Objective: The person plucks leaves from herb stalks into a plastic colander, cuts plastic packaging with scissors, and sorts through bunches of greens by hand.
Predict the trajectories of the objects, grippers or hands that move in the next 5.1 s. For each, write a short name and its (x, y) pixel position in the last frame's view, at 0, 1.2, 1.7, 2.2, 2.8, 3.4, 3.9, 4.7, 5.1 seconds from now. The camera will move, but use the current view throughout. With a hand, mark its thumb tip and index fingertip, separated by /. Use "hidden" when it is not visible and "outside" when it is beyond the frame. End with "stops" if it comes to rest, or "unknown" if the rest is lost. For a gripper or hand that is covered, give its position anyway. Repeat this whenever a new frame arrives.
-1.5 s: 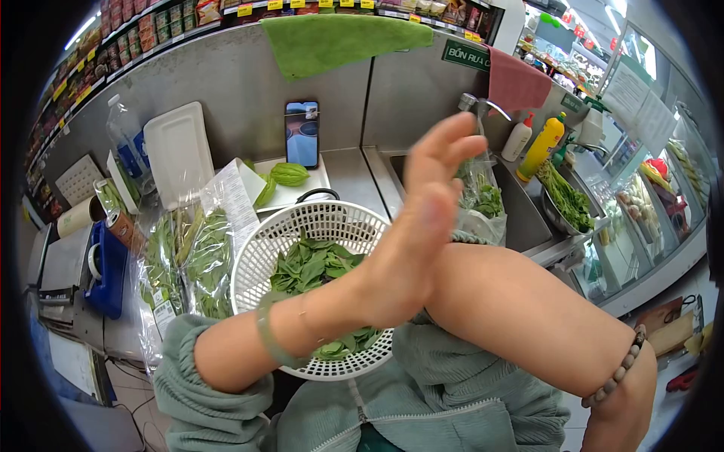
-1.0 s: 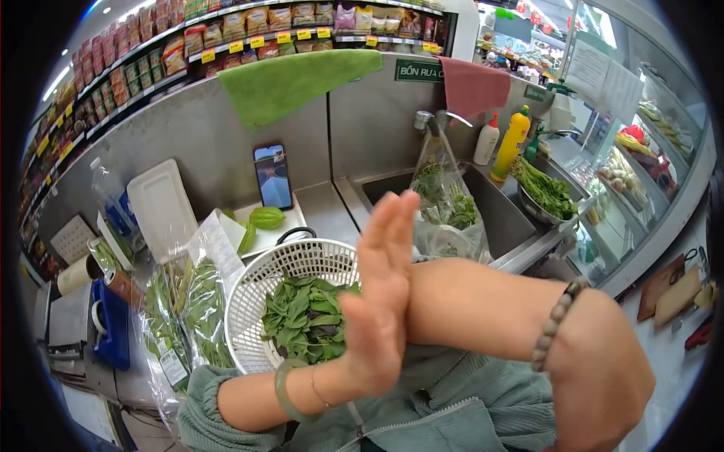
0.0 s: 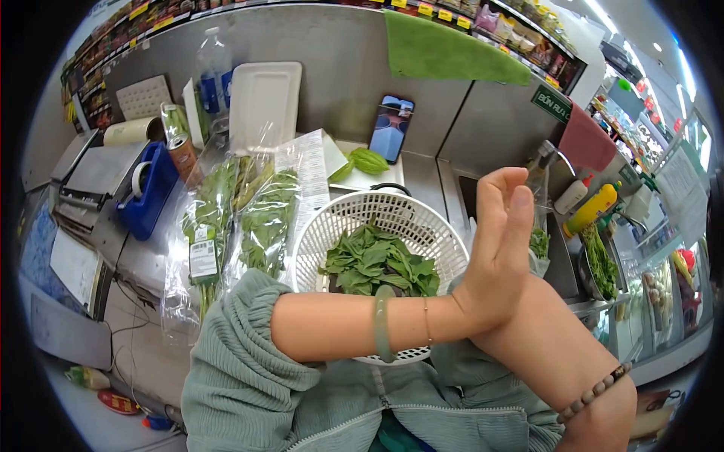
bunch of basil stalks: (267, 224) (258, 240) (264, 233) (270, 226) (272, 226) (274, 223) (257, 232) (245, 234) (245, 234)
clear plastic herb bag: (267, 228) (258, 255) (264, 244) (270, 238) (270, 233) (261, 227) (245, 237) (222, 242) (228, 238)
left hand: (520, 193)/(526, 175) (271, 261)/(253, 239) (259, 237)/(253, 243) (259, 225)/(264, 238) (269, 209)/(264, 231) (257, 217)/(243, 235) (228, 224)/(229, 213) (187, 225)/(191, 208) (240, 193)/(238, 179)
right hand: (414, 277)/(406, 277) (307, 208)/(312, 207) (301, 215)/(309, 220) (275, 215)/(291, 229) (279, 218)/(291, 228) (292, 217)/(304, 222) (288, 225)/(291, 217) (289, 217)/(299, 215) (288, 221)/(280, 204)

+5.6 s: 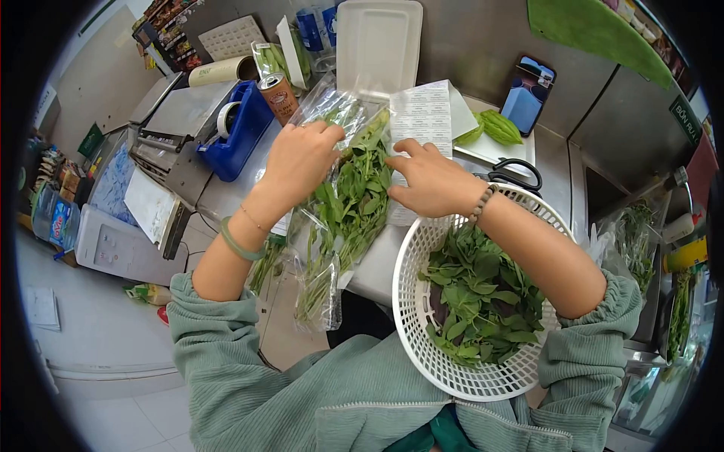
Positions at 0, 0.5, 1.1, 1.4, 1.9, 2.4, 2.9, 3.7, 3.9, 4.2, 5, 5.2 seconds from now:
bunch of basil stalks: (353, 203) (353, 203) (353, 203) (353, 203) (353, 203) (364, 190) (371, 189) stops
clear plastic herb bag: (322, 206) (303, 198) (309, 211) (310, 212) (342, 218) stops
left hand: (340, 149)/(334, 145) (299, 120)/(290, 127) (312, 162)/(323, 143) (325, 177)/(329, 170) (370, 181)/(353, 173) (374, 153)/(381, 152) (368, 140)/(389, 125) (363, 138)/(386, 119) (365, 136)/(388, 120) (363, 128)/(384, 122) (377, 124)/(381, 139) (377, 121)/(382, 138)
right hand: (398, 188)/(400, 159) (413, 185)/(421, 171) (412, 178)/(409, 176) (410, 198)/(404, 200) (406, 195)/(389, 189) (422, 172)/(427, 181) (434, 160)/(427, 159) (413, 163)/(408, 156) (417, 154)/(417, 152) (428, 129)/(430, 130) (416, 109)/(420, 120) (404, 130)/(414, 124)

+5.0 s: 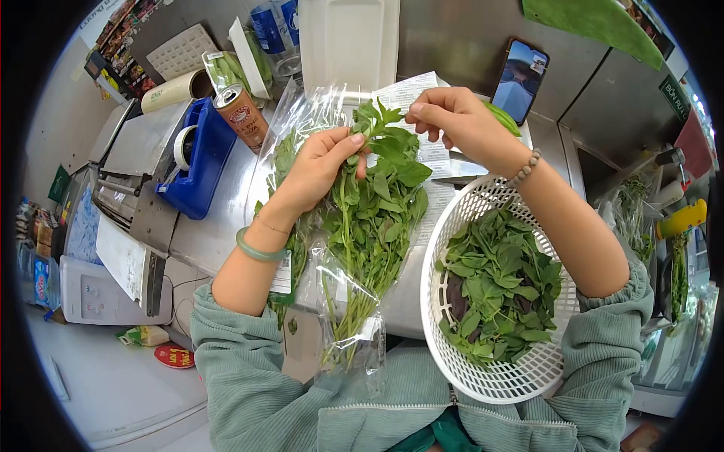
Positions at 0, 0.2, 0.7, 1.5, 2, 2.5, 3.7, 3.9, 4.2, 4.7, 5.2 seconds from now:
basil sprig: (366, 136) (368, 133) (363, 133) (359, 135) (360, 135) (363, 138) (376, 144) (379, 143) (358, 128) (361, 130) (361, 134)
left hand: (362, 135)/(368, 151) (362, 132)/(369, 150) (358, 132)/(363, 153) (350, 141)/(369, 143) (349, 136)/(360, 149) (353, 141)/(371, 143) (366, 148)/(385, 151) (376, 157)/(390, 157) (353, 141)/(365, 144) (356, 145)/(358, 152) (361, 149)/(364, 158)
right hand: (409, 113)/(412, 125) (396, 140)/(405, 130) (405, 132)/(403, 132) (392, 147)/(392, 147) (391, 142)/(393, 151) (396, 149)/(402, 156) (390, 148)/(386, 149) (391, 145)/(387, 150) (399, 127)/(402, 138) (390, 136)/(392, 112) (386, 134)/(395, 135)

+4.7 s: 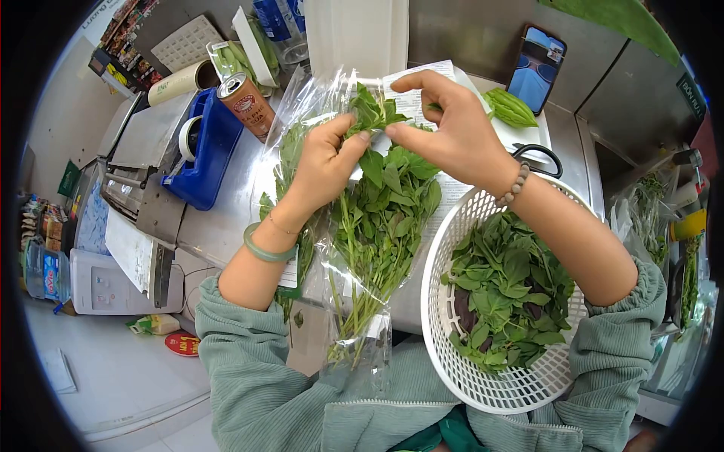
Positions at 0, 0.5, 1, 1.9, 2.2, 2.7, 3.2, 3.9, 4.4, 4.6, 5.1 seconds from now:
basil sprig: hidden hidden hidden hidden hidden hidden hidden (402, 146) (383, 140) (387, 136) (395, 152)
left hand: (364, 134)/(366, 141) (369, 138)/(373, 148) (370, 148)/(372, 157) (366, 143)/(371, 155) (369, 146)/(374, 159) (366, 146)/(374, 155) (361, 131)/(354, 108) (394, 168)/(384, 156) (398, 164)/(402, 160) (392, 164)/(392, 163) (399, 172)/(379, 176)
right hand: (400, 124)/(402, 98) (395, 122)/(405, 123) (420, 101)/(414, 115) (444, 100)/(453, 117) (471, 197)/(483, 191) (445, 125)/(460, 125) (434, 168)/(425, 156) (427, 146)/(432, 141) (422, 143)/(425, 133) (430, 138)/(428, 121) (411, 161)/(416, 142)

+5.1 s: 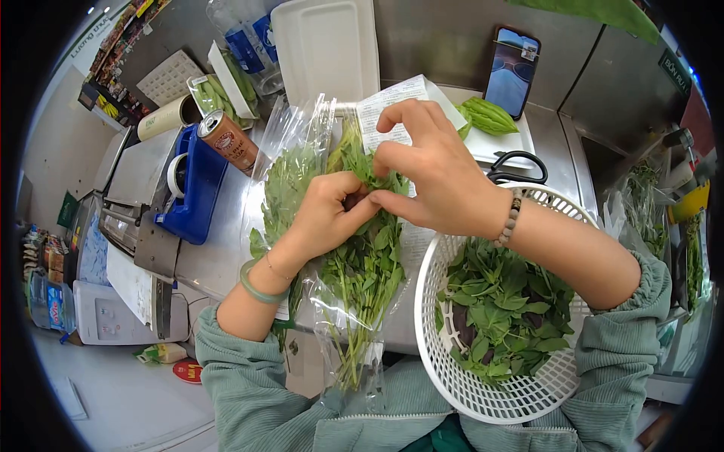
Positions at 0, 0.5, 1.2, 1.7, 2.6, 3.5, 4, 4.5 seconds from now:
left hand: (379, 197)/(360, 203) (363, 185)/(361, 194) (362, 185)/(354, 195) (368, 194)/(360, 202) (355, 185)/(359, 202) (358, 195)/(373, 196) (362, 194)/(371, 196) (364, 194)/(375, 195)
right hand: (387, 187)/(389, 167) (392, 154)/(405, 151) (392, 175)/(392, 161) (404, 156)/(409, 153) (411, 127)/(411, 128) (390, 150)/(388, 169) (386, 160)/(386, 175) (383, 160)/(383, 172)

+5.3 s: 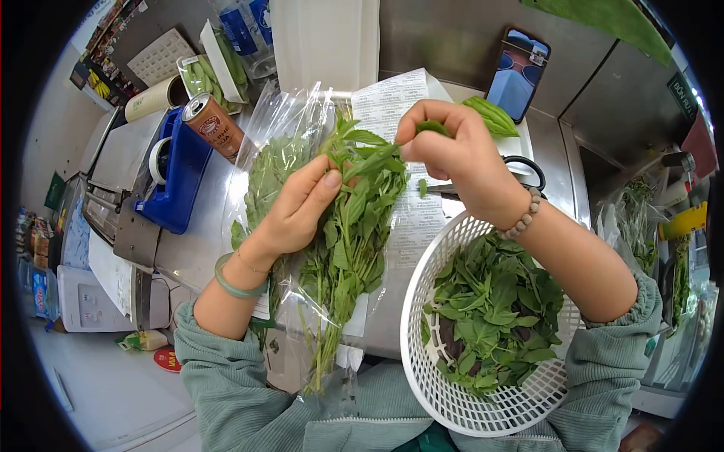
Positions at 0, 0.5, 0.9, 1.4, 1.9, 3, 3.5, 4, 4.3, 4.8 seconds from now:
basil sprig: (353, 160) (356, 163) (369, 180) (345, 162) hidden hidden hidden hidden hidden hidden
basil sprig: hidden hidden hidden hidden hidden (371, 197) (371, 178) (369, 164) (379, 167) (376, 169)
left hand: (339, 177)/(358, 167) (336, 182)/(352, 174) (352, 193)/(345, 199) (326, 169)/(319, 187) (326, 171)/(318, 158) (338, 220)/(338, 210) (376, 223)/(363, 210) (360, 202)/(364, 185) (360, 204)/(373, 193) (357, 207)/(367, 197)
right hand: (405, 145)/(400, 148) (413, 125)/(411, 136) (386, 157)/(379, 162) (424, 113)/(420, 131) (440, 168)/(449, 196) (410, 193)/(393, 199) (398, 193)/(383, 188) (422, 136)/(418, 119) (417, 145)/(394, 122) (407, 147)/(397, 135)

